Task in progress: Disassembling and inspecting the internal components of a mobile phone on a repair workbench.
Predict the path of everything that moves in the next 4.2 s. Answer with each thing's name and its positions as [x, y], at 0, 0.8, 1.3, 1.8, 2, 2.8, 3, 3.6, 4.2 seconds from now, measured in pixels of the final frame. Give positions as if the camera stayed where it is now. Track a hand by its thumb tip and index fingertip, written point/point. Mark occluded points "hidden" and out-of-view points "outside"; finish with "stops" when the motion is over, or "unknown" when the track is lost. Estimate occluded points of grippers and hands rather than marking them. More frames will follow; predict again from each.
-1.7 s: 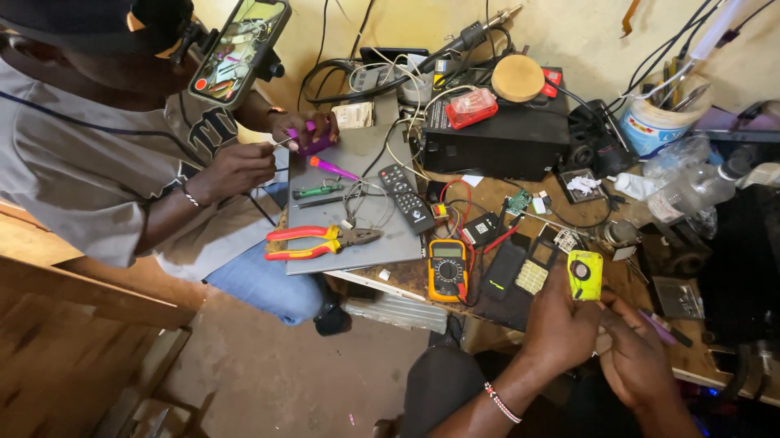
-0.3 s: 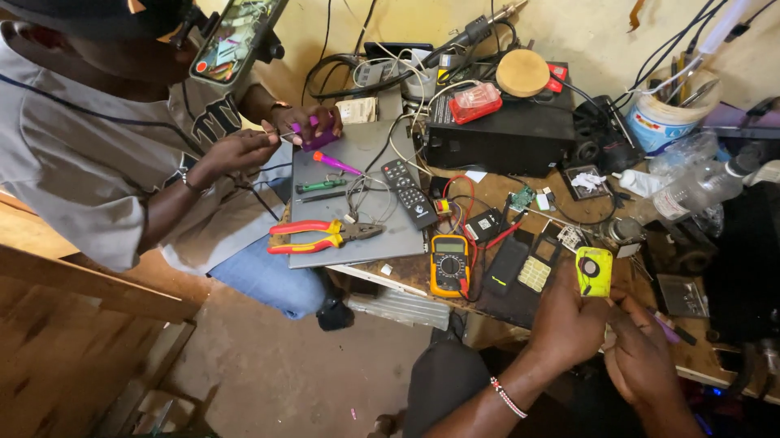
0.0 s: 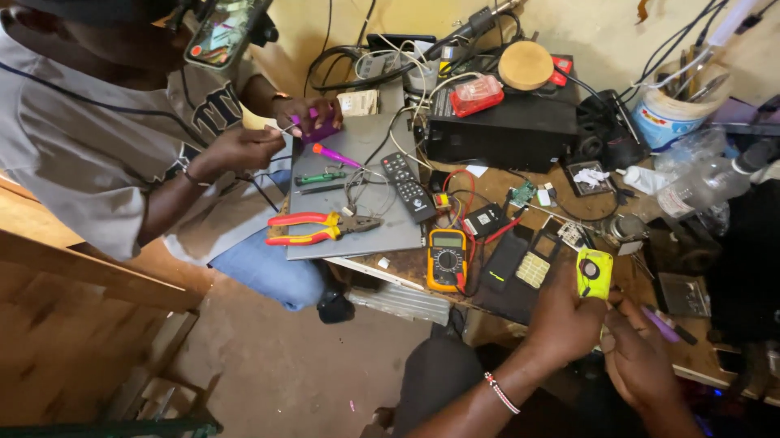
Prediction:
lime green phone housing with circuit board: [594, 283] [599, 293] [592, 279] [621, 292] [637, 289] [645, 301] [644, 302] [639, 310] [619, 314]
left hand: [593, 299]/[589, 263] [602, 295]/[603, 275] [603, 290]/[594, 254] [643, 309]/[632, 268] [624, 319]/[621, 278] [630, 328]/[635, 288] [636, 324]/[639, 293] [642, 324]/[648, 314] [627, 324]/[628, 318]
right hand: [606, 310]/[601, 291] [612, 300]/[610, 297] [622, 311]/[616, 299] [626, 335]/[616, 326] [645, 335]/[634, 326] [650, 341]/[640, 345] [650, 343]/[640, 343] [646, 343]/[639, 351] [639, 337]/[618, 349]

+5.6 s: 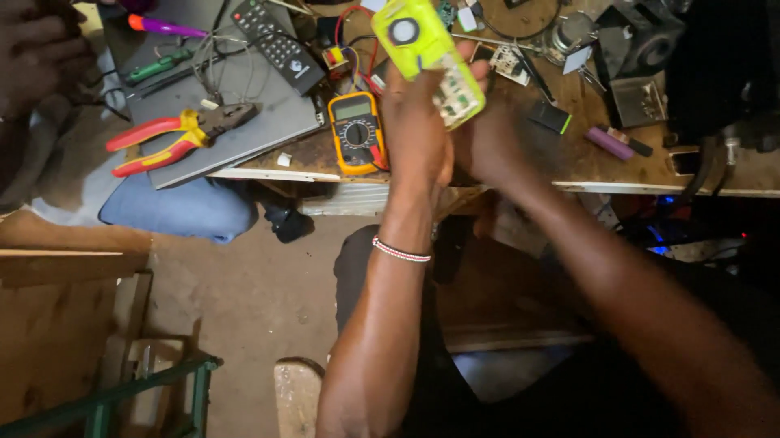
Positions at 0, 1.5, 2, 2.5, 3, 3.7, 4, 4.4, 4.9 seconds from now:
lime green phone housing with circuit board: [429, 61] [479, 136] [479, 137] [484, 137] [479, 137] [486, 139] [489, 140] stops
left hand: [442, 66]/[434, 38] [484, 150]/[496, 120] [484, 150]/[495, 124] [494, 154]/[500, 123] [490, 154]/[495, 121] [494, 157]/[504, 117] [494, 164]/[502, 126] [515, 178]/[519, 127] [519, 173]/[507, 121]
right hand: [462, 112]/[470, 95] [527, 160]/[529, 145] [521, 161]/[521, 151] [528, 161]/[524, 150] [525, 160]/[522, 154] [525, 163]/[521, 156] [525, 164]/[522, 153] [532, 161]/[530, 154] [521, 156]/[528, 160]

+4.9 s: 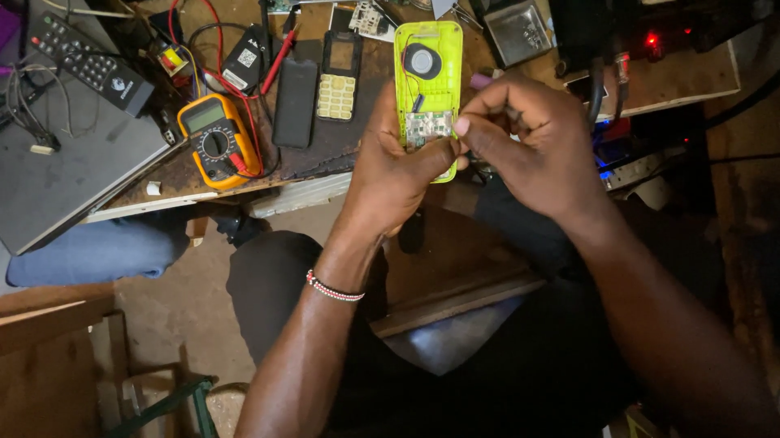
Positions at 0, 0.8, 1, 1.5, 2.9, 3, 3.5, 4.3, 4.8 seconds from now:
left hand: [460, 141]/[440, 84] [434, 148]/[433, 75] [440, 145]/[438, 76] [449, 142]/[442, 77] [457, 136]/[446, 90] [443, 146]/[443, 89] [441, 143]/[445, 82] [444, 147]/[444, 82] [462, 140]/[439, 78]
right hand: [455, 122]/[465, 126] [463, 124]/[466, 130] [465, 121]/[466, 127] [464, 116]/[471, 130] [469, 116]/[472, 127] [474, 113]/[478, 124] [468, 123]/[469, 122] [461, 130]/[454, 110] [463, 136]/[459, 111]

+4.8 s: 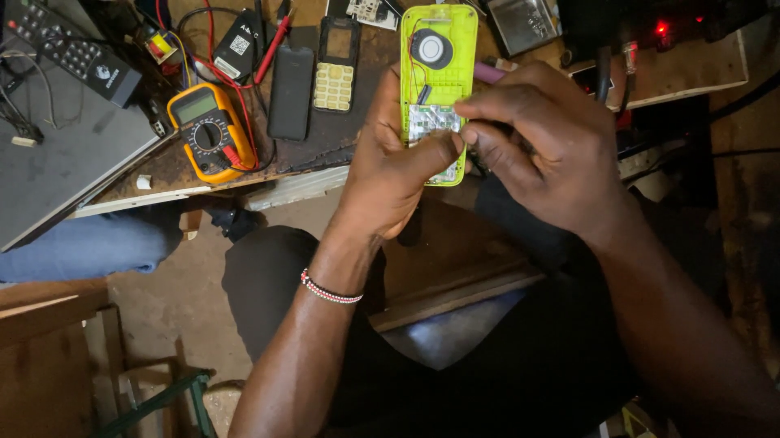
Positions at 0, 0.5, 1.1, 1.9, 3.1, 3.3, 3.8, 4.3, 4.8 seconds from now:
left hand: [466, 134]/[442, 68] [465, 133]/[453, 70] [454, 136]/[449, 71] [456, 133]/[451, 61] [482, 132]/[453, 73] [476, 132]/[450, 69] [476, 135]/[462, 85] [462, 143]/[450, 83] [462, 135]/[450, 77]
right hand: [467, 131]/[463, 104] [479, 125]/[483, 116] [481, 120]/[493, 103] [477, 112]/[490, 107] [478, 117]/[474, 106] [473, 118]/[479, 106] [468, 121]/[480, 117] [483, 109]/[478, 106] [470, 132]/[474, 89]

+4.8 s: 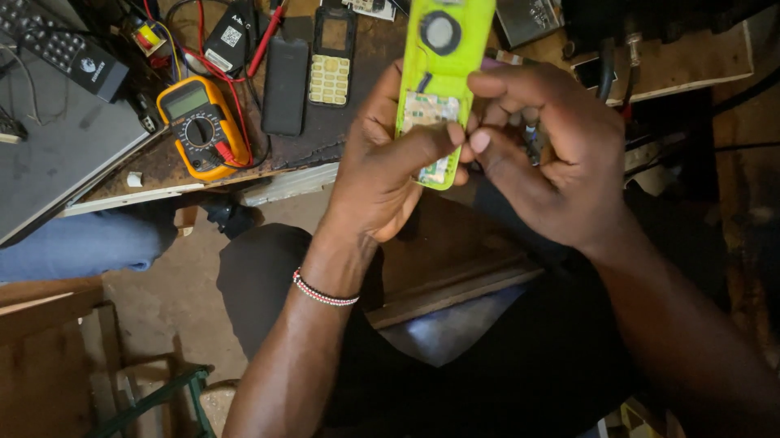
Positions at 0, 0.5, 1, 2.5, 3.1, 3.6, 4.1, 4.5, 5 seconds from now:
lime green phone housing with circuit board: [440, 85] [449, 97] [465, 105] [467, 98] [458, 88] [456, 85] [456, 92] stops
left hand: [464, 132]/[451, 70] [449, 143]/[461, 77] [478, 155]/[471, 95] [453, 157]/[468, 77] [455, 141]/[454, 60] [456, 140]/[460, 60] [474, 130]/[465, 72] [476, 132]/[465, 69] [478, 136]/[467, 75]
right hand: [473, 128]/[477, 84] [473, 152]/[479, 103] [470, 160]/[486, 130] [499, 138]/[512, 115] [496, 114]/[508, 101] [487, 120]/[497, 105] [485, 122]/[487, 110] [492, 120]/[498, 114] [480, 129]/[492, 123]

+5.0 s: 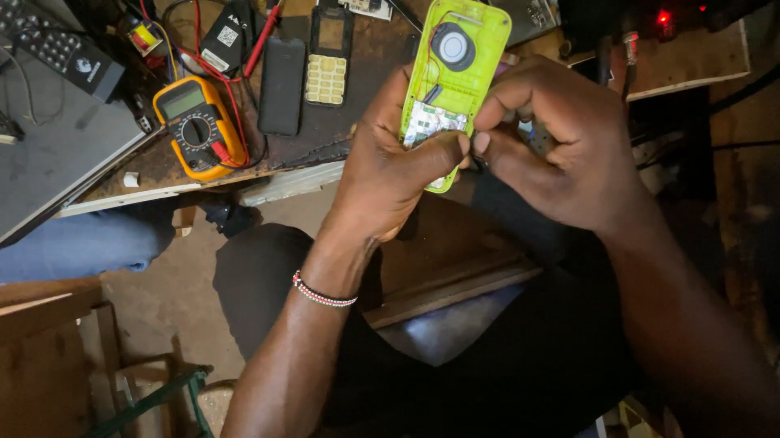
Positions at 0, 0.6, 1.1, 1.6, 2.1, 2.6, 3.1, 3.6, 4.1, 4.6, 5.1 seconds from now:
left hand: [471, 136]/[460, 75] [467, 136]/[456, 90] [464, 141]/[455, 100] [456, 142]/[448, 98] [453, 141]/[453, 96] [457, 144]/[451, 88] [464, 143]/[452, 92] [465, 138]/[451, 92] [452, 134]/[453, 85] [463, 139]/[453, 93] [457, 134]/[452, 82]
right hand: [474, 129]/[485, 122] [467, 136]/[476, 131] [470, 134]/[477, 132] [463, 137]/[470, 130] [471, 129]/[476, 124] [470, 135]/[477, 123] [470, 127]/[480, 128] [478, 128]/[480, 127] [473, 127]/[471, 120] [465, 135]/[472, 128] [474, 126]/[474, 126]

